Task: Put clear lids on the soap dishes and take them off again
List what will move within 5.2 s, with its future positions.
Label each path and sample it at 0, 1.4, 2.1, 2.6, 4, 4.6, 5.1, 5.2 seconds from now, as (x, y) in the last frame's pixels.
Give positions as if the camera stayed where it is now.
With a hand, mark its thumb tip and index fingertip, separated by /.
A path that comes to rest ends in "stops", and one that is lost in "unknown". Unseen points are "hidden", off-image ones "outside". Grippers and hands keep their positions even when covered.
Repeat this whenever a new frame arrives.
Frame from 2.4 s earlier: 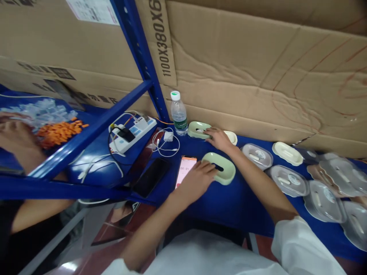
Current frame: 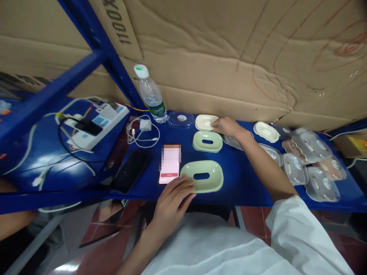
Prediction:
green slotted soap tray: (202, 176) (214, 170) (212, 170) (216, 168) (216, 171) (190, 122) (186, 124) (186, 124)
cream soap dish base: hidden (213, 172) (211, 171) hidden hidden (189, 123) (186, 125) (186, 125)
clear lid with sticker: (181, 119) (181, 119) (186, 124) (216, 166) (217, 170) (191, 120) (186, 122) (186, 122)
left hand: (192, 192)/(196, 190) (203, 176)/(208, 171) (186, 132)/(186, 117) (213, 181)/(215, 158) (214, 184)/(218, 164) (194, 133)/(187, 112) (201, 143)/(202, 133) (203, 152)/(207, 147)

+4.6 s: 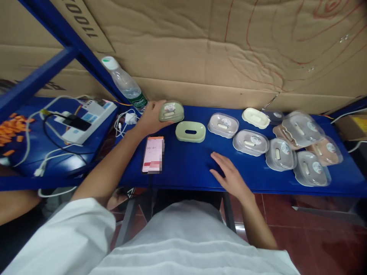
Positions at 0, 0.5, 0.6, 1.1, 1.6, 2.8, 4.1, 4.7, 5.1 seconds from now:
green slotted soap tray: (190, 132) (190, 132) (191, 132) (178, 130) (196, 157) (194, 157) (183, 157) (183, 158) (185, 149)
cream soap dish base: (256, 118) (253, 117) (252, 117) (199, 154) (195, 158) (195, 158) hidden hidden hidden
clear lid with sticker: (274, 117) (274, 117) (274, 117) (274, 117) (274, 117) (269, 118) (187, 156) (187, 158) (190, 149)
left hand: (175, 124)/(166, 103) (179, 133)/(181, 123) (183, 142)/(188, 137) (172, 146)/(175, 139) (190, 171)/(195, 165) (187, 171)/(194, 166) (181, 171)/(176, 158) (181, 171)/(179, 158) (178, 172)/(178, 161)
right hand: (214, 171)/(212, 154) (248, 120)/(252, 119) (248, 119)/(253, 118) (203, 169)/(193, 164) (205, 169)/(201, 159) (258, 123)/(266, 120) (189, 170)/(178, 152) (188, 172)/(178, 155) (191, 161)/(184, 150)

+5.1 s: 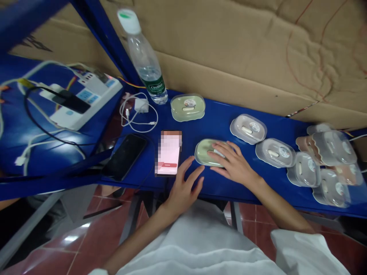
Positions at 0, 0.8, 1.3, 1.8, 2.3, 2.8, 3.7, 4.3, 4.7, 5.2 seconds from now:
green slotted soap tray: (188, 108) (188, 108) (188, 108) (188, 108) (188, 108) (188, 108) (192, 113) (197, 111) (187, 117) (187, 117)
green slotted soap tray: (211, 154) (222, 114) stops
clear lid with sticker: (189, 105) (189, 105) (189, 105) (189, 104) (186, 103) (185, 101) (182, 97) stops
clear lid with sticker: (211, 151) (221, 110) (221, 110) (221, 110) (221, 110) (221, 110) (224, 113) (230, 111) stops
clear lid with sticker: (249, 127) (245, 129) (218, 149) (224, 155) (237, 137) (237, 130) (247, 144) stops
lilac slotted soap tray: (248, 130) (244, 132) (216, 152) (220, 156) (222, 156) (222, 156) (222, 156) (222, 156) (222, 156) (217, 138)
cream soap dish base: (247, 131) (243, 133) (217, 153) (222, 160) (226, 163) stops
left hand: (199, 178)/(204, 167) (201, 188)/(208, 184) (202, 172)/(208, 166) (189, 116)/(191, 97) (188, 103)/(189, 95) (192, 107)/(195, 105) (195, 122)/(201, 119) (198, 125)/(209, 120) (220, 169)/(225, 160) (216, 151)/(220, 143)
right hand: (213, 166)/(207, 153) (249, 150)/(252, 134) (229, 166)/(223, 155) (224, 169)/(221, 152) (239, 148)/(237, 134) (239, 139)/(237, 128) (223, 118)/(223, 106) (245, 137)/(232, 129) (241, 146)/(237, 131) (237, 134)/(230, 124)

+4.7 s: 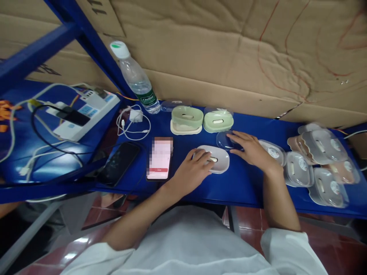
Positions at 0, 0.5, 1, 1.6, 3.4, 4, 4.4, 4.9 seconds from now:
green slotted soap tray: (218, 121) (218, 121) (219, 120) (219, 119) (245, 120) stops
lilac slotted soap tray: (212, 159) (204, 142) (195, 104) (189, 118) stops
cream soap dish base: (212, 160) (212, 160) (212, 160) (207, 173) (192, 103) stops
black smartphone: (119, 163) (119, 163) (119, 163) (119, 163) (119, 163) (121, 159) (122, 148) (119, 147)
left hand: (209, 172)/(214, 163) (202, 154)/(207, 146) (195, 111)/(198, 105) (205, 189)/(211, 178) (155, 181)/(165, 179) (138, 170)/(134, 159) (128, 154)/(111, 143) (127, 155)/(101, 140)
right hand: (231, 148)/(226, 134) (225, 137)/(219, 128) (214, 128)/(214, 120) (213, 125)/(213, 124) (277, 172)/(287, 154) (273, 171)/(281, 161) (273, 168)/(281, 159) (272, 167)/(281, 159)

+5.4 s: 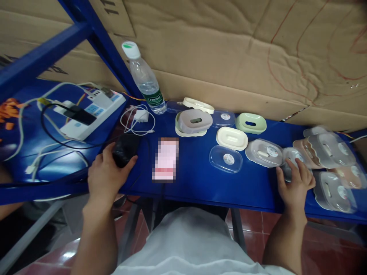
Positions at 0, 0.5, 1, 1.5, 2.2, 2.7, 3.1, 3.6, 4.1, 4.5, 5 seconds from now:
clear lid with sticker: (225, 159) (225, 159) (215, 162) (211, 163) (204, 154) stops
clear lid with sticker: (266, 152) (266, 152) (266, 152) (263, 151) (258, 143) stops
lilac slotted soap tray: (264, 154) (264, 154) (264, 154) (261, 154) (250, 164) (246, 151) (226, 127) stops
cream soap dish base: (263, 154) (263, 154) (263, 154) (261, 155) (250, 165) (242, 171) (242, 171) (239, 160) stops
clear lid with sticker: (294, 162) (294, 162) (294, 162) (294, 162) (294, 162) (294, 162) (294, 162) (294, 162) (280, 164) (273, 145) (226, 110)
gray slotted soap tray: (292, 165) (292, 165) (292, 165) (292, 165) (292, 165) (292, 165) (292, 165) (292, 165) (279, 167) (270, 165) (270, 165)
cream soap dish base: (291, 165) (291, 165) (291, 165) (291, 165) (291, 165) (291, 165) (291, 165) (291, 165) (278, 167) hidden hidden
left hand: (135, 156)/(112, 144) (136, 154)/(117, 140) (213, 191)/(218, 181) (205, 179)/(214, 171) (200, 173)/(208, 167) (211, 183)/(218, 176) (200, 182)/(205, 174) (207, 186)/(213, 172) (214, 192)/(221, 182) (210, 189)/(217, 184) (207, 189)/(213, 185)
right hand: (278, 169)/(286, 160) (277, 167)/(288, 155) (217, 177)/(210, 163) (263, 162)/(267, 148) (253, 163)/(253, 154) (244, 165)/(240, 153) (247, 160)/(244, 150) (243, 174)/(238, 166) (271, 170)/(289, 159) (264, 154)/(274, 138) (259, 148)/(259, 135)

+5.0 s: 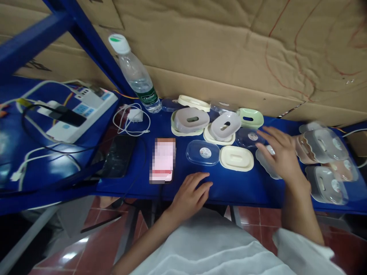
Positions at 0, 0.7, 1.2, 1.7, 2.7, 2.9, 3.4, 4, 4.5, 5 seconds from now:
gray slotted soap tray: (268, 162) (270, 160) (257, 123) (253, 117) stops
cream soap dish base: hidden hidden (269, 166) (271, 167) (259, 141) stops
clear lid with sticker: (327, 144) (327, 144) (327, 144) (327, 144) (318, 135) (264, 148) (226, 125) (249, 135) stops
lilac slotted soap tray: (325, 146) (325, 146) (325, 146) (325, 146) (316, 138) (263, 151) (208, 156) (213, 148) (213, 137) (213, 137)
cream soap dish base: (322, 145) (322, 145) (322, 145) (322, 145) (315, 140) (262, 153) (208, 157) (208, 159) (206, 151) (206, 151)
gray soap dish with clear lid: (327, 185) (327, 185) (327, 185) (327, 185) (327, 185) (327, 185) (327, 185) (327, 185) (327, 185) (284, 170)
left hand: (206, 188)/(212, 185) (207, 189)/(213, 187) (207, 189)/(213, 187) (209, 190)/(215, 188) (206, 188)/(214, 186) (219, 199)/(211, 167) (204, 172)/(199, 152) (208, 165)/(204, 142) (201, 164)/(204, 149) (204, 179)/(215, 169)
right hand: (257, 146)/(256, 133) (273, 175)/(271, 164) (261, 136)/(257, 126) (268, 181)/(270, 170) (299, 142)/(330, 131) (255, 164)/(271, 138) (228, 147)/(233, 123) (219, 164)/(210, 153) (269, 153)/(278, 138) (277, 178)/(287, 167)

